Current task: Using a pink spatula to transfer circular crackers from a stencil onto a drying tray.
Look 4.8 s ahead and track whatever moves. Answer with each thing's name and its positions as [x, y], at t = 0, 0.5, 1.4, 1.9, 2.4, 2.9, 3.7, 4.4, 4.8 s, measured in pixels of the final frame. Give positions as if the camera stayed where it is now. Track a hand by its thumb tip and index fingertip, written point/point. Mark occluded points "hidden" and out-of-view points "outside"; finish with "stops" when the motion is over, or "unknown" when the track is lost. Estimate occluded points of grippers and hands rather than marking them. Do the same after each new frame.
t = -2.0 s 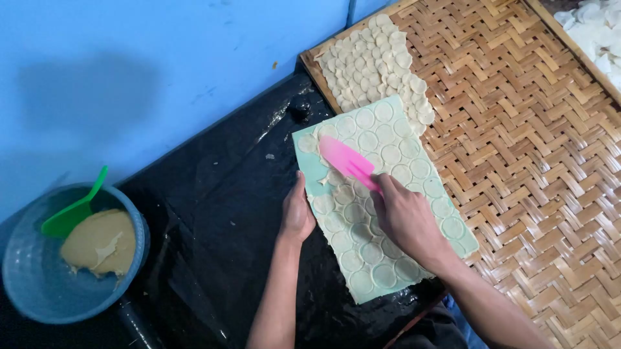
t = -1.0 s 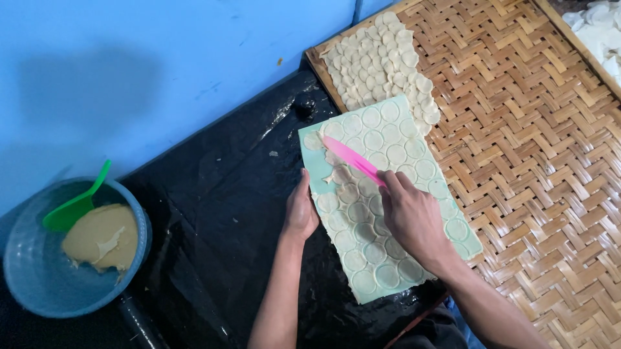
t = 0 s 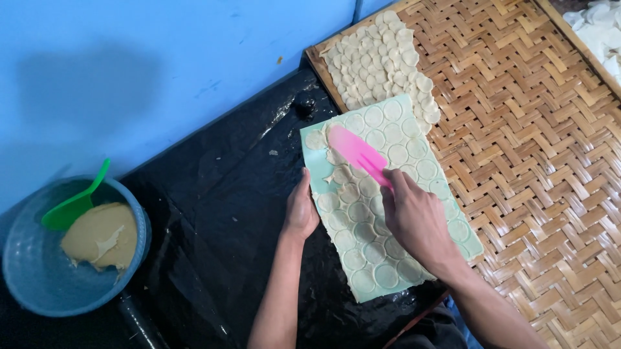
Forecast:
pink spatula: [362, 155] [363, 157] [358, 148] [357, 149] [356, 158] [356, 156] [356, 154] [351, 158] [402, 122]
round dough cracker: [315, 140] [315, 140] [315, 140] [315, 140] [315, 140] [315, 140] [315, 140] [315, 144] [370, 98]
right hand: [383, 187]/[387, 178] [383, 189]/[388, 178] [380, 177]/[382, 166] [374, 182]/[379, 170] [375, 190]/[379, 179] [373, 187]/[380, 179] [373, 183]/[379, 173] [375, 187]/[373, 180] [415, 157]/[413, 154]

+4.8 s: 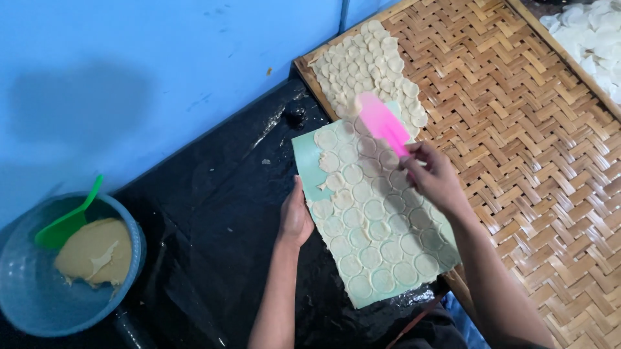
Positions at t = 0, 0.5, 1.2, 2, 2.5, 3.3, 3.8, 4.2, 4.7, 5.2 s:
pink spatula: [387, 127] [432, 89] [432, 98] [369, 158] [367, 156] [364, 155] [361, 159] [363, 157] [352, 178] [357, 171]
round dough cracker: [355, 105] [404, 68] hidden hidden hidden hidden hidden hidden hidden hidden
round dough cracker: [326, 139] [326, 139] [326, 139] [326, 139] [326, 139] [326, 139] [324, 141] [329, 139] [313, 172] [318, 159]
right hand: [402, 160]/[399, 157] [440, 112]/[443, 110] [441, 130]/[447, 120] [388, 184]/[392, 175] [384, 184]/[387, 175] [379, 184]/[384, 175] [383, 187]/[378, 183] [390, 183]/[383, 184] [381, 197]/[375, 195] [388, 193]/[382, 196]

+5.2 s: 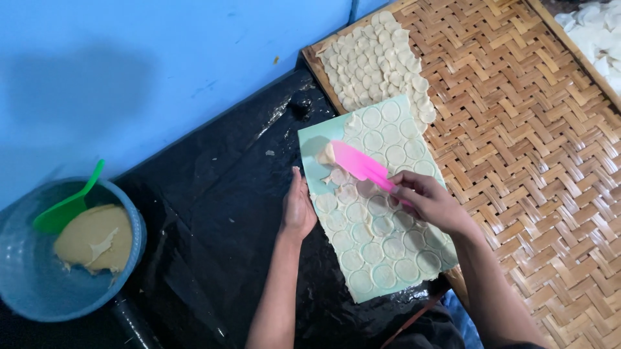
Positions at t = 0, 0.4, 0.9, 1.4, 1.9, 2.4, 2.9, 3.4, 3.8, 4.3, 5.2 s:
pink spatula: [365, 167] [448, 98] [459, 95] [452, 99] [393, 141] [385, 143] [387, 144] [364, 165] [362, 155] [382, 144] [375, 163]
round dough cracker: [326, 153] [424, 68] [430, 73] stops
right hand: [395, 191]/[389, 194] [460, 125]/[454, 125] [465, 118]/[464, 118] [463, 133]/[470, 123] [407, 173]/[411, 161] [398, 174]/[401, 166] [403, 179]/[408, 167] [390, 189]/[385, 176] [388, 176]/[383, 165] [402, 175]/[405, 162] [400, 187]/[400, 174]

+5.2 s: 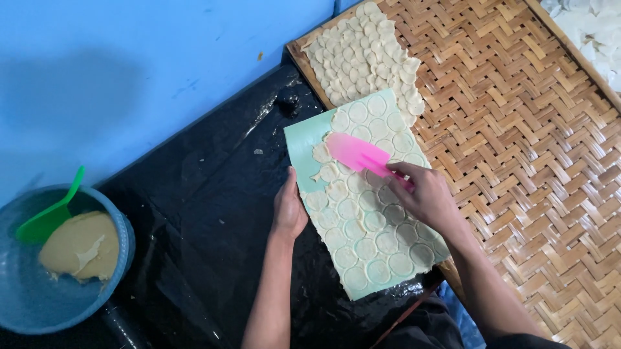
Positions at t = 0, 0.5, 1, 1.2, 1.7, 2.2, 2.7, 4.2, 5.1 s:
pink spatula: [364, 157] [362, 157] [357, 161] [363, 157] [450, 101] [452, 98] [414, 128] [369, 133] [367, 139]
round dough cracker: [322, 152] [322, 153] [319, 154] [327, 147] [425, 75] [420, 78] stops
right hand: [389, 181]/[389, 167] [391, 179]/[387, 166] [388, 184]/[379, 184] [397, 183]/[385, 181] [457, 130]/[457, 127] [458, 125]/[462, 118] [429, 163]/[434, 149] [384, 164]/[387, 150] [384, 173]/[387, 158]

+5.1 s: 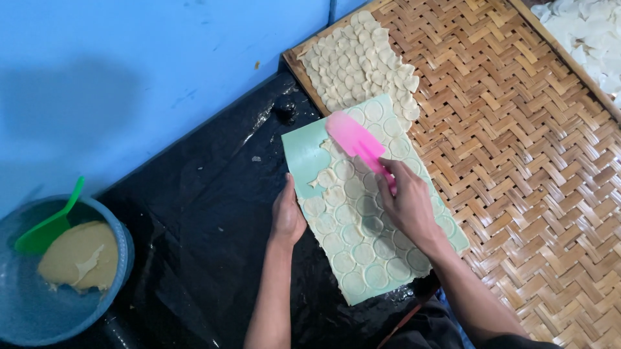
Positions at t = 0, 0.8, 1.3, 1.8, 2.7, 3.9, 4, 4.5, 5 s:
pink spatula: [361, 143] [380, 138] [378, 135] [376, 140] [386, 142] [376, 141] [374, 140] [372, 140] [388, 129]
round dough cracker: [338, 127] [338, 127] [338, 127] [338, 127] [338, 127] [338, 127] [335, 127] [336, 127] [354, 107]
right hand: [379, 177]/[382, 162] [399, 171]/[402, 156] [401, 165]/[400, 152] [400, 168]/[397, 155] [408, 172]/[409, 157] [397, 168]/[397, 154] [397, 170]/[395, 156] [395, 169]/[394, 154] [412, 160]/[404, 154]

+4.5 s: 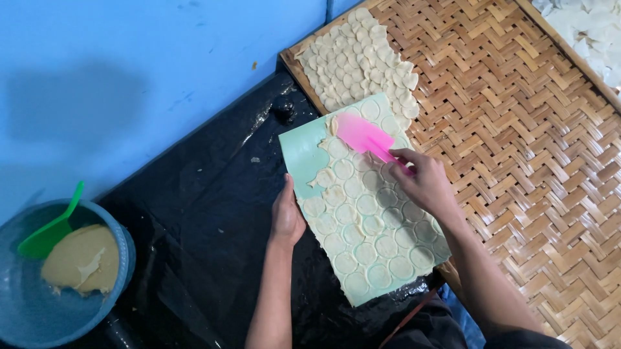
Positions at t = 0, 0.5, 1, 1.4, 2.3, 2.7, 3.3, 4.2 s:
pink spatula: [370, 139] [386, 127] [442, 106] [456, 107] [391, 138] [387, 136] [383, 137] [446, 119]
round dough cracker: [334, 126] [350, 106] [415, 85] [411, 90] [411, 90] [411, 90] [411, 90] hidden
round dough cracker: [351, 117] [351, 117] [351, 117] [351, 117] [351, 117] [351, 117] [347, 117] [419, 93]
right hand: [393, 167]/[392, 152] [410, 157]/[402, 152] [454, 135]/[458, 128] [466, 136]/[472, 128] [409, 167]/[412, 152] [403, 166]/[408, 153] [403, 167]/[397, 163] [453, 151]/[458, 140]

